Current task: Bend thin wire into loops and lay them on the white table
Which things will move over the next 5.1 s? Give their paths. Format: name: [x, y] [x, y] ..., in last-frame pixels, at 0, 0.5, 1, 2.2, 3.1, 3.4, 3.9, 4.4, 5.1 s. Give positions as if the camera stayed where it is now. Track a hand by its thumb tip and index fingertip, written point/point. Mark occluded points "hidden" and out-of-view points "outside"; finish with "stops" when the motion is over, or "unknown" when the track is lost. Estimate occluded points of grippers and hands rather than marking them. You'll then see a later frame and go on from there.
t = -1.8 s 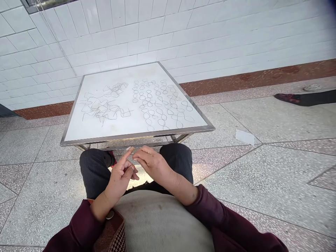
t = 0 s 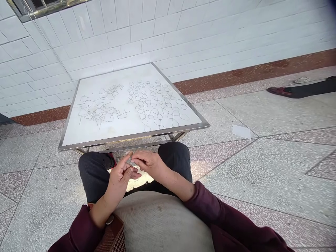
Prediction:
thin wire loop: [131, 163] [134, 165] [133, 165] [131, 162] [131, 171] [132, 172] [133, 167] [134, 171] [134, 171]
left hand: [135, 166]/[130, 152] [134, 166]/[125, 150] [134, 165]/[126, 149] [126, 162]/[127, 151] [128, 163]/[125, 153] [129, 163]/[124, 152] [129, 165]/[126, 156] [133, 168]/[128, 154] [132, 168]/[125, 154]

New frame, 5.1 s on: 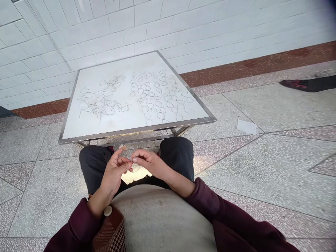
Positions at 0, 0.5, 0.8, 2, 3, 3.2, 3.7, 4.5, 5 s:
thin wire loop: [134, 165] [134, 166] [134, 167] [127, 157] stops
left hand: [133, 162]/[126, 148] [132, 160]/[126, 147] [133, 161]/[126, 149] [125, 151]/[118, 144] [125, 151]/[119, 144] [125, 152]/[119, 145] [125, 153]/[120, 145] [121, 150]/[115, 144] [125, 150]/[120, 144]
right hand: [132, 159]/[134, 162] [131, 159]/[132, 163] [131, 160]/[133, 161] [129, 157]/[127, 156] [130, 157]/[128, 155] [130, 157]/[127, 155] [130, 158]/[128, 156] [131, 158]/[128, 158] [135, 157]/[131, 160]

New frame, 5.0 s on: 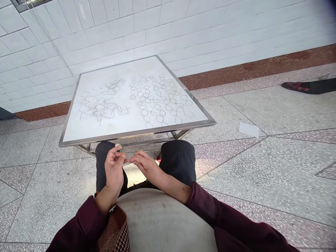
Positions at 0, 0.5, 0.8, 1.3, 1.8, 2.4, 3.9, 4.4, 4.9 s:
thin wire loop: [128, 160] [131, 159] [131, 160] [131, 159] [130, 161] [131, 159] [136, 168] stops
left hand: [124, 153]/[120, 147] [129, 155]/[126, 150] [131, 157]/[128, 150] [128, 155]/[124, 150] [126, 155]/[122, 150] [128, 156]/[123, 148] [136, 163]/[132, 154] stops
right hand: [134, 160]/[130, 163] [135, 159]/[135, 160] [135, 159]/[134, 160] [134, 158]/[133, 158] [133, 157]/[133, 160] [135, 155]/[134, 156] [134, 160]/[136, 163] [134, 159]/[134, 160] [134, 159]/[135, 160]

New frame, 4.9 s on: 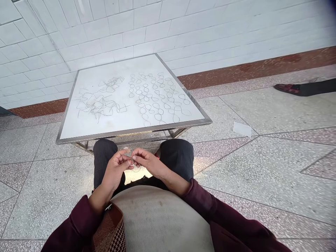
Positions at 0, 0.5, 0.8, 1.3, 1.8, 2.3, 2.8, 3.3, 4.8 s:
thin wire loop: [134, 164] [134, 162] [132, 160] [129, 156] [130, 148] [140, 110] [133, 100] [132, 100] [130, 102]
left hand: [133, 160]/[130, 152] [133, 160]/[130, 153] [133, 160]/[130, 152] [130, 158]/[127, 149] [127, 154]/[127, 148] [113, 155]/[114, 151] [113, 159]/[116, 156] [112, 159]/[115, 156] [108, 159]/[112, 155]
right hand: [132, 157]/[133, 158] [132, 156]/[132, 157] [133, 154]/[132, 156] [132, 156]/[132, 157] [135, 150]/[136, 151] [143, 116]/[143, 118] [135, 105]/[137, 103] [134, 105]/[137, 102] [121, 117]/[118, 115]

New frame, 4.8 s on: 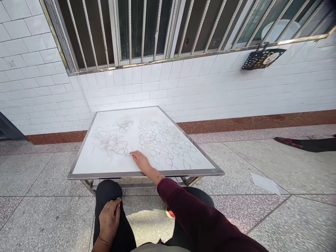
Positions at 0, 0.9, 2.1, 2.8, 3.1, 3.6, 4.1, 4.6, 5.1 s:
thin bent wire piece: [128, 153] [127, 153] [122, 150] [117, 148] [116, 149] [115, 152] [114, 152] [109, 155] [95, 156]
left hand: [117, 204]/[121, 200] [124, 199]/[128, 197] [123, 201]/[128, 199] [113, 182]/[112, 176] [112, 153]/[110, 151] [111, 151]/[109, 151] [108, 153]/[104, 151] [106, 156]/[103, 153] [95, 156]/[92, 151]
right hand: [133, 156]/[129, 154] [132, 156]/[130, 158] [128, 153]/[128, 151] [122, 150]/[123, 149] [121, 150]/[121, 150] [119, 154]/[118, 155] [123, 152]/[121, 155] [115, 155]/[115, 160] [114, 152]/[114, 156]

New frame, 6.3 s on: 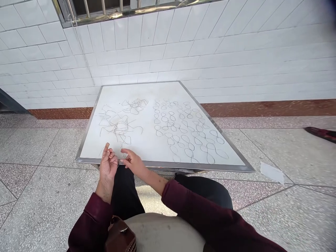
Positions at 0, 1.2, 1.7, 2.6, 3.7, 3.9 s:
thin bent wire piece: [117, 158] [113, 156] [128, 162] [157, 188] [168, 195] [168, 195]
left hand: [110, 150]/[107, 144] [112, 153]/[106, 147] [127, 159]/[121, 152] [150, 184]/[150, 172] [176, 207]/[157, 171] [167, 203]/[158, 173]
right hand: [123, 160]/[120, 152] [130, 131]/[129, 133] [133, 161]/[127, 159] [166, 199]/[159, 195] [172, 193]/[160, 182] [174, 191]/[162, 180]

